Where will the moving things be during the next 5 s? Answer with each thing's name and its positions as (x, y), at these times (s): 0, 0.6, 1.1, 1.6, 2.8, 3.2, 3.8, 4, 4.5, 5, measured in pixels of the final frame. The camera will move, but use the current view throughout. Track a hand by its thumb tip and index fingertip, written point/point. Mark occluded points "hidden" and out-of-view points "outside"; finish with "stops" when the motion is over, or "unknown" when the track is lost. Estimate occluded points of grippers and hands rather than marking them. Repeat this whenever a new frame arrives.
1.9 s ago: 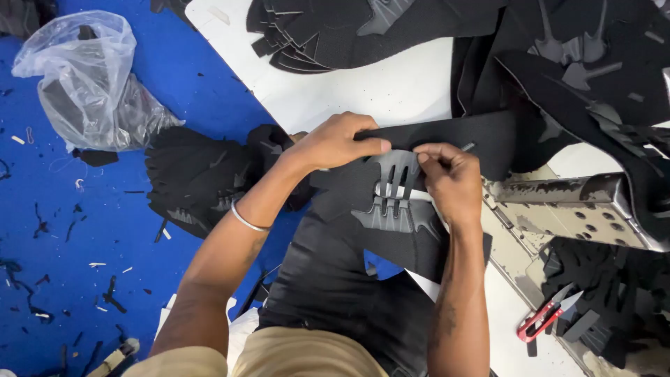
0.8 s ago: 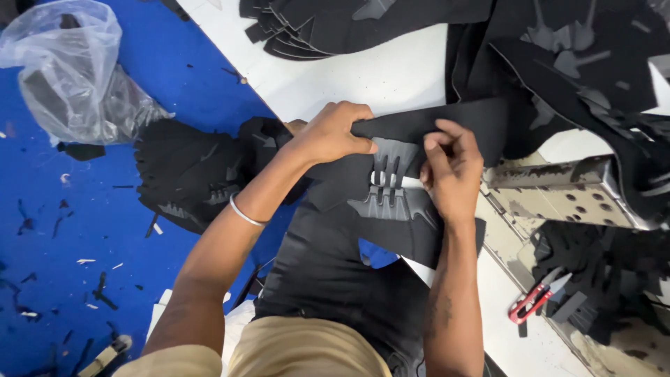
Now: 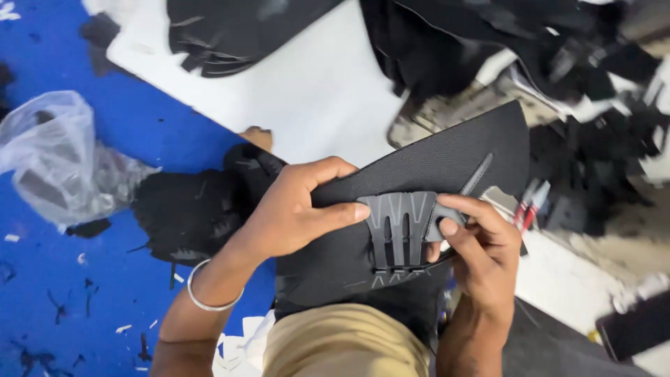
black shoe upper with grey overlay: (403, 230) (444, 242) (443, 227) (446, 224) (451, 229) (450, 228) (462, 217) stops
left hand: (364, 216)/(362, 196) (422, 230)/(420, 207) (421, 212)/(424, 183) (418, 213)/(423, 178) (420, 223)/(421, 196) (417, 223)/(420, 197) (425, 226)/(425, 187) (430, 226)/(429, 181) (430, 229)/(436, 181) (423, 234)/(435, 226)
right hand: (442, 227)/(443, 206) (460, 261)/(486, 223) (463, 243)/(488, 202) (459, 246)/(487, 205) (467, 249)/(483, 211) (452, 255)/(480, 210) (436, 257)/(468, 210) (439, 257)/(471, 209) (440, 262)/(472, 210) (437, 265)/(466, 212)

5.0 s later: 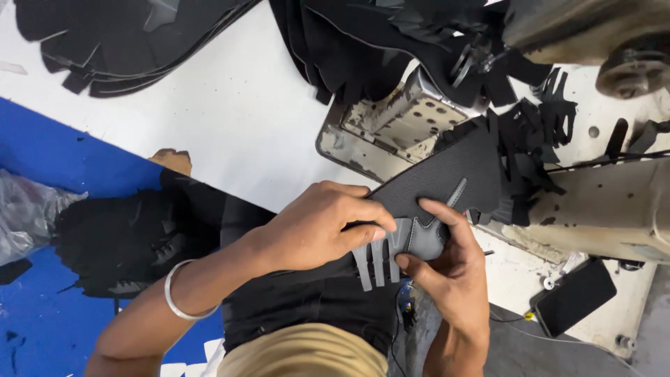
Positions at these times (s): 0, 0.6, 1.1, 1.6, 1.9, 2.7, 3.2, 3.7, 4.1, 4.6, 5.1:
black shoe upper with grey overlay: (419, 215) (418, 164) (408, 121) (412, 103) (412, 105) (416, 112) (446, 87) (439, 90) (431, 100) (419, 96) (438, 112)
left hand: (380, 236)/(392, 226) (408, 149)/(414, 149) (416, 88)/(430, 87) (423, 69)/(440, 63) (427, 76)/(438, 66) (446, 58)/outside (436, 123)/(449, 100) (447, 121)/(453, 98) (444, 125)/(439, 112) (413, 148)/(434, 107) (454, 74)/outside
right hand: (399, 262)/(421, 207) (415, 204)/(452, 143) (420, 140)/(468, 93) (429, 118)/(481, 78) (439, 115)/(481, 81) (477, 133)/(496, 129) (441, 137)/(442, 128) (464, 120)/(473, 95) (462, 124)/(470, 98) (468, 124)/(471, 91) (444, 120)/(476, 92)

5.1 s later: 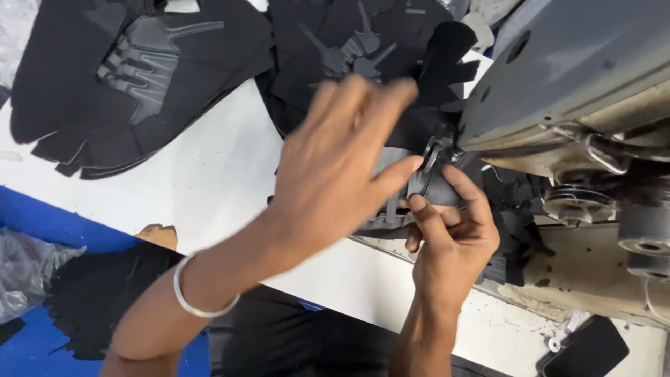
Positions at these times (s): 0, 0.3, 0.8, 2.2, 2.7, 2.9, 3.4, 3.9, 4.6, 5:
black shoe upper with grey overlay: (410, 188) (401, 191) (399, 179) (433, 185) (436, 187) (432, 190) (392, 190) (392, 190) (392, 190) (428, 172)
black shoe upper with grey overlay: (429, 84) (429, 84) (429, 84) (429, 84) (429, 84) (429, 84) (311, 91) (321, 92) (318, 107) (343, 63)
red thread snips: hidden hidden hidden hidden (447, 300) (447, 300) (406, 313) (336, 267) (298, 205) (365, 293)
left hand: (416, 170)/(408, 104) (410, 177)/(417, 135) (408, 160)/(414, 146) (422, 170)/(418, 157) (420, 161)/(420, 153) (409, 167)/(410, 155) (346, 156)/(335, 105) (319, 159)/(309, 134) (243, 116)/(239, 125) outside
right hand: (416, 197)/(445, 170) (413, 193)/(446, 166) (420, 180)/(451, 162) unknown

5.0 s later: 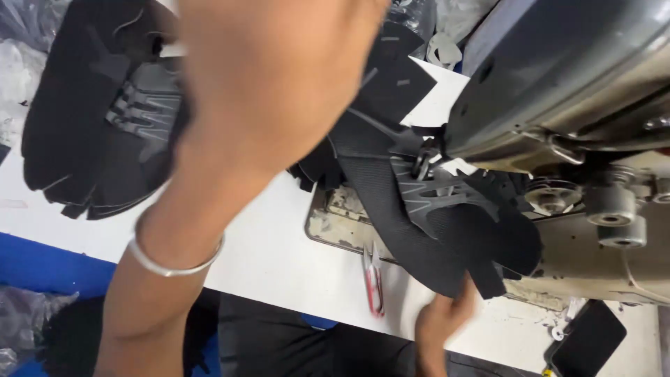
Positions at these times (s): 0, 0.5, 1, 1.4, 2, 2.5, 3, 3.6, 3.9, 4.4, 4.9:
black shoe upper with grey overlay: (429, 188) (458, 180) (444, 176) (444, 179) (430, 175) (423, 191) (428, 183) (438, 186) (440, 188) (442, 179) (440, 180)
black shoe upper with grey overlay: (340, 94) (362, 50) stops
left hand: outside/(344, 7) (426, 200)/(427, 165) (414, 192)/(410, 166) (414, 168)/(426, 151) (420, 194)/(410, 160) (419, 189)/(414, 152) (423, 190)/(415, 154) (425, 189)/(419, 154) (427, 189)/(421, 155) (433, 189)/(417, 150) (428, 195)/(416, 155)
right hand: (450, 277)/(463, 263) (540, 213)/(569, 197) (452, 200)/(449, 177) (445, 209)/(447, 183) (444, 234)/(461, 199) (446, 194)/(458, 190) (452, 193)/(453, 192) (462, 190)/(464, 196) (454, 193)/(452, 204) (461, 190)/(453, 192) (458, 191)/(461, 191)

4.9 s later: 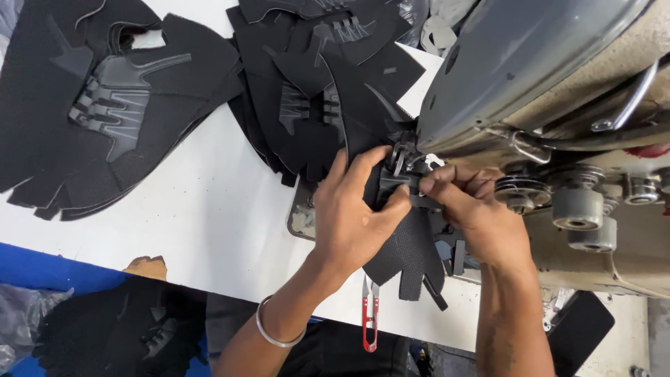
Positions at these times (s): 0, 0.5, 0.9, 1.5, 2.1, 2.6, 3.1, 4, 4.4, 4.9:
black shoe upper with grey overlay: (401, 180) (401, 181) (402, 180) (398, 184) (402, 185) (395, 185) (375, 187) (386, 174) (399, 173) (399, 181)
red thread snips: (370, 311) (370, 311) (370, 311) (370, 311) (370, 311) (370, 311) (370, 311) (375, 304) (391, 320) (391, 323)
left hand: (401, 191)/(387, 150) (405, 181)/(385, 149) (401, 184)/(384, 149) (403, 182)/(387, 150) (402, 186)/(387, 152) (396, 189)/(383, 150) (377, 172)/(398, 147) (402, 154)/(422, 134) (390, 180)/(386, 143) (390, 177)/(387, 143)
right hand: (437, 182)/(440, 182) (440, 177)/(435, 189) (428, 184)/(438, 190) (434, 227)/(439, 201) (465, 200)/(481, 181) (422, 193)/(425, 159) (392, 198)/(423, 163) (357, 285)/(398, 247) (389, 287)/(399, 264) (388, 286)/(412, 270)

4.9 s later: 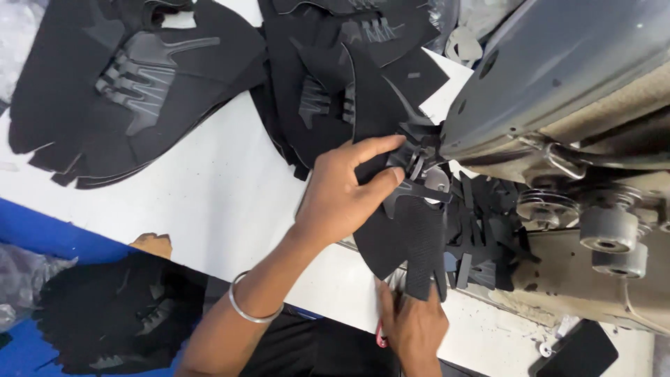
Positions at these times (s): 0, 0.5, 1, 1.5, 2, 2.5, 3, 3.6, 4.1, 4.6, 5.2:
black shoe upper with grey overlay: (408, 178) (409, 173) (411, 184) (392, 167) (390, 154) (409, 174) (408, 176) (408, 181) (404, 174) (408, 175) (410, 172)
red thread snips: (383, 323) (374, 309) (378, 281) stops
left hand: (400, 173)/(400, 138) (400, 169)/(398, 134) (395, 176)/(401, 158) (404, 189)/(402, 175) (403, 183)/(392, 170) (404, 187)/(399, 149) (403, 185)/(399, 145) (401, 183)/(398, 148) (399, 176)/(395, 145) (409, 178)/(397, 142) (415, 188)/(403, 137)
right hand: (384, 285)/(410, 273) (375, 282)/(391, 272) (462, 251)/(465, 210) (431, 198)/(427, 176) (432, 193)/(432, 173) (447, 220)/(449, 190) (427, 197)/(441, 186) (435, 190)/(434, 182) (429, 177)/(437, 198) (440, 180)/(440, 199) (440, 182)/(437, 192)

